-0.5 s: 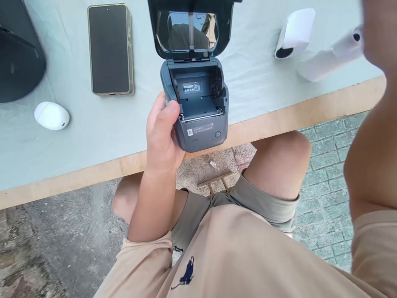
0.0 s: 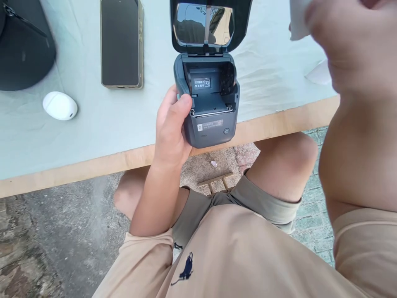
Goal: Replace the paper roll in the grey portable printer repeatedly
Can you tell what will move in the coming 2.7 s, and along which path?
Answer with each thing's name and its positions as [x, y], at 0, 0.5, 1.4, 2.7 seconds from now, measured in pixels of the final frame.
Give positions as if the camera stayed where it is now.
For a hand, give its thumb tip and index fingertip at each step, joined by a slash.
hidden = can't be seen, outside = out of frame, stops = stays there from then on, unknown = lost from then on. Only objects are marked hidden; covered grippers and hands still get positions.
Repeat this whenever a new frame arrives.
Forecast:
thin white paper roll with black core: hidden hidden [213, 108] [215, 136]
left hand: [188, 89]/[200, 85] [184, 94]/[194, 83] [212, 118]/[196, 81] [168, 85]/[198, 82]

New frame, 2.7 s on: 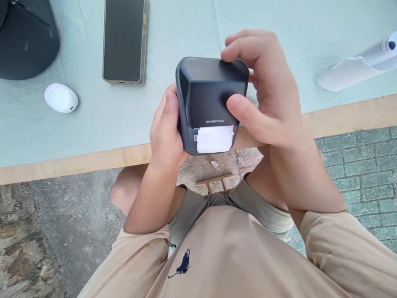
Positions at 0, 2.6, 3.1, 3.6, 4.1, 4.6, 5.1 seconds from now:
grey portable printer: [211, 103] [213, 97] [214, 97] [209, 102] [208, 107] [207, 112] [209, 112]
thicker white paper roll: [366, 63] hidden [356, 58] [237, 73] [219, 78] [219, 97] [218, 92]
thin white paper roll with black core: [215, 139] [279, 64] stops
left hand: [167, 86]/[199, 84] [190, 84]/[205, 74] [191, 85]/[203, 73] [190, 87]/[202, 79] [191, 91]/[202, 71] [190, 90]/[202, 77] [193, 87]/[202, 74]

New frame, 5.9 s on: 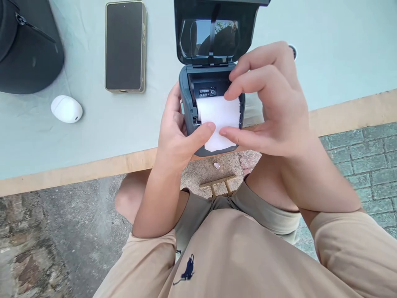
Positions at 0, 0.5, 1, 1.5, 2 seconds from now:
grey portable printer: [211, 98] [222, 95] [222, 100] [219, 104] [214, 109]
thicker white paper roll: [218, 116] [223, 120] [225, 133] [224, 139] [219, 145]
left hand: [216, 124]/[198, 82] [221, 138]/[195, 68] [219, 144]/[200, 77] [220, 143]/[199, 70] [195, 118]/[201, 82]
right hand: [223, 129]/[227, 96] [261, 82]/[248, 41] [242, 114]/[237, 99] [241, 111]/[231, 87] [226, 122]/[220, 67]

